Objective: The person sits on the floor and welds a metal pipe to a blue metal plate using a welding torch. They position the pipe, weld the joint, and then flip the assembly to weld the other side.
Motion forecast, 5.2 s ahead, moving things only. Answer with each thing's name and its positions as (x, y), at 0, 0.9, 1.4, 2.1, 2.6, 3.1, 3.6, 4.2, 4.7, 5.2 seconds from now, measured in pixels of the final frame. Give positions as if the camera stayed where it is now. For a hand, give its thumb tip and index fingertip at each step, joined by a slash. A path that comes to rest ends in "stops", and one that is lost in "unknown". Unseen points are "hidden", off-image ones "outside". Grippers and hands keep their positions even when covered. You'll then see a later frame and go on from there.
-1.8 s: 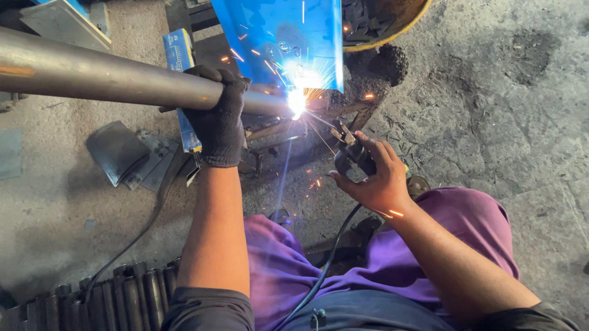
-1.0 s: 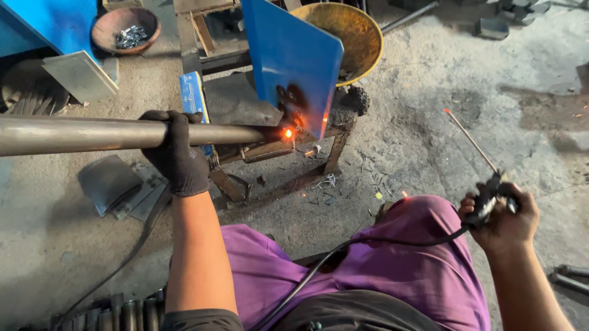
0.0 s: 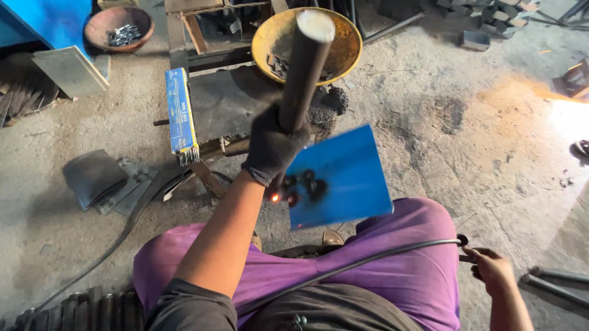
metal pipe with blue plate (hoe assembly): (299, 170) (275, 186) (281, 184) (284, 185) (284, 187) (279, 183) (275, 180) (282, 182) stops
welding electrode holder with cable: (467, 250) (456, 232) stops
left hand: (310, 122)/(302, 112) (287, 211)/(291, 212) (293, 211)/(296, 211) (308, 222)/(294, 216) (311, 224)/(295, 221) (294, 208)/(286, 206) (298, 212)/(284, 204) (297, 199)/(271, 171) (304, 257)/(313, 222) (315, 244)/(322, 218)
right hand: (464, 246)/(466, 248) (319, 198)/(319, 188) (318, 192)/(319, 184) (330, 188)/(332, 179) (338, 188)/(339, 181) (337, 190)/(338, 183) (338, 187)/(340, 181) (346, 184)/(347, 179) (364, 180)/(364, 174) (365, 176)/(366, 172)

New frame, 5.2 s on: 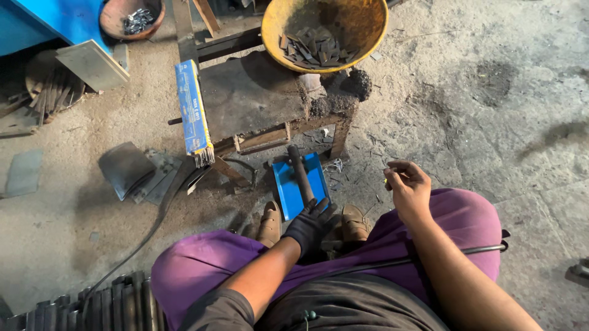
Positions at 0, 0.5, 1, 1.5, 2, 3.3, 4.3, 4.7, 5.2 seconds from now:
metal pipe with blue plate (hoe assembly): (301, 175) (301, 175) (302, 174) (302, 176) (299, 172) (300, 176) (299, 173) (298, 166) (285, 170)
left hand: (334, 242)/(341, 214) (326, 240)/(338, 209) (329, 251)/(341, 212) (329, 253)/(337, 217) (314, 213)/(319, 206) (322, 260)/(348, 234) (305, 216)/(311, 184) (309, 194)/(312, 185) (262, 96)/(248, 87)
right hand: (388, 170)/(389, 165) (385, 170)/(386, 166) (384, 169)/(385, 165) (384, 167)/(385, 164) (374, 161)/(373, 157) (374, 165)/(375, 159) (383, 166)/(384, 162) (386, 166)/(386, 164) (406, 160)/(408, 154)

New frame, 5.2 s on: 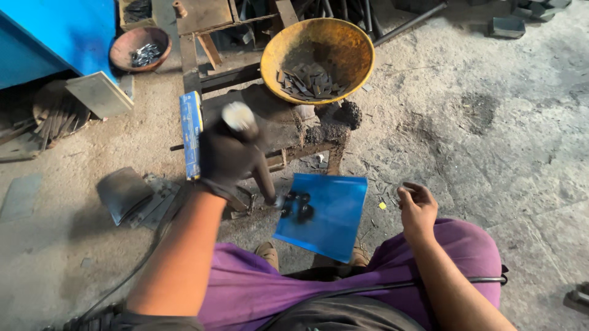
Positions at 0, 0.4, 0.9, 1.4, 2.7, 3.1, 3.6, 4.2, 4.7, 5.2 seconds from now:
metal pipe with blue plate (hoe assembly): (285, 198) (279, 176) (247, 136) (249, 148) (243, 117) stops
small flat metal piece: hidden hidden hidden hidden hidden hidden hidden (307, 67) (297, 143) (289, 189)
left hand: (266, 130)/(253, 122) (204, 88)/(191, 53) (260, 108)/(259, 75) (264, 116)/(247, 77) (168, 147)/(161, 145) (210, 163)/(209, 167) (228, 160)/(222, 163) (223, 164)/(219, 164) (251, 159)/(246, 151) (286, 200)/(291, 200)
right hand: (401, 189)/(404, 184) (402, 184)/(400, 180) (395, 186)/(397, 180) (274, 173)/(282, 141) (345, 136)/(357, 121) (350, 111)/(352, 106) (305, 82)/(305, 80) (302, 69)/(307, 64) (294, 141)/(295, 136) (289, 188)/(284, 179)

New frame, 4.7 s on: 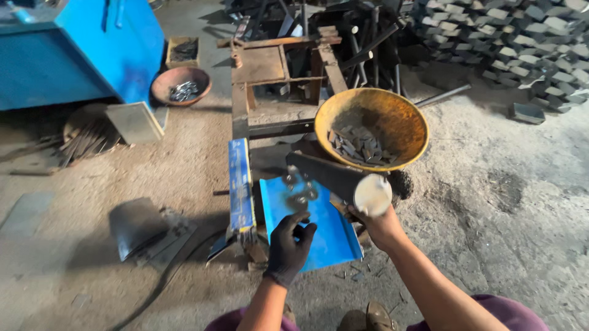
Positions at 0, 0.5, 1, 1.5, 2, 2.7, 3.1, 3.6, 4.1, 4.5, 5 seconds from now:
welding electrode holder with cable: outside outside outside outside (529, 244) (472, 238) (441, 208) (395, 195) (390, 194) stops
small flat metal piece: (354, 211) (351, 263) (321, 265) (318, 260) (310, 249) (303, 198) hidden hidden hidden hidden hidden
left hand: (314, 226)/(309, 217) (344, 275)/(349, 274) (322, 273)/(321, 266) (320, 272)/(320, 270) (314, 259)/(313, 254) (311, 204)/(303, 203) (297, 181)/(296, 180) (302, 174)/(299, 181) (307, 174)/(304, 180) (306, 179)/(299, 183) (310, 180)/(315, 188)
right hand: (352, 209)/(353, 205) (354, 264)/(349, 253) (550, 328)/(559, 318) (579, 297)/(574, 279) (418, 222)/(450, 188) (404, 244)/(424, 206) (407, 209)/(400, 206) (379, 205)/(372, 208) (373, 208)/(366, 200) (372, 210)/(366, 201) (368, 213)/(362, 205)

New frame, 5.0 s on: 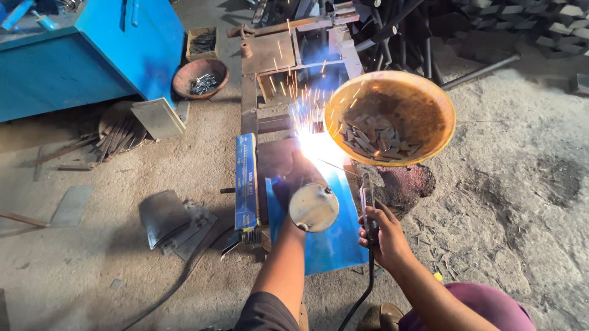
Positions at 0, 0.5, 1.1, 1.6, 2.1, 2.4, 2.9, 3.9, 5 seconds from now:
metal pipe with blue plate (hoe assembly): (308, 179) (307, 173) (304, 175) (301, 176) (300, 178) (294, 176) (306, 180) (306, 180) (301, 184)
welding electrode holder with cable: (369, 211) (373, 218) (369, 212) (369, 215) (370, 213) (370, 206) (384, 205) (381, 205) (376, 198)
left hand: (313, 171)/(320, 179) (305, 146)/(318, 158) (310, 173)/(306, 173) (314, 172)/(307, 169) (314, 173)/(305, 166) (318, 175)/(308, 165) (294, 173)/(279, 163) (290, 177)/(275, 171) (304, 156)/(312, 162)
right hand: (371, 209)/(367, 200) (375, 209)/(371, 213) (372, 205)/(367, 209) (371, 207)/(367, 214) (373, 207)/(368, 213) (372, 206)/(368, 202) (389, 202)/(383, 207) (385, 203)/(381, 204) (364, 215)/(381, 189)

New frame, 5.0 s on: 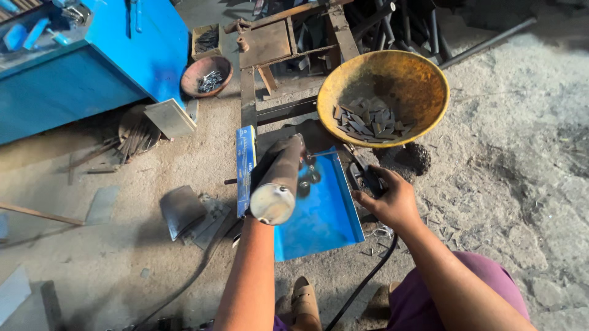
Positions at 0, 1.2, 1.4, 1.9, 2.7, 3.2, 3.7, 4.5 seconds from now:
welding electrode holder with cable: (366, 177) (359, 177) (354, 179) (363, 177) (367, 172) (349, 174) (359, 172) (349, 178)
left hand: (289, 141)/(298, 146) (303, 158)/(300, 141) (302, 157)/(299, 140) (300, 159)/(300, 143) (300, 157)/(303, 142) (298, 151)/(298, 139) (304, 157)/(294, 137) (296, 159)/(292, 143)
right hand: (355, 195)/(373, 167) (348, 194)/(367, 168) (345, 199)/(363, 172) (362, 178)/(366, 174) (361, 180)/(367, 174) (336, 194)/(356, 170) (347, 188)/(364, 168) (343, 200)/(356, 171)

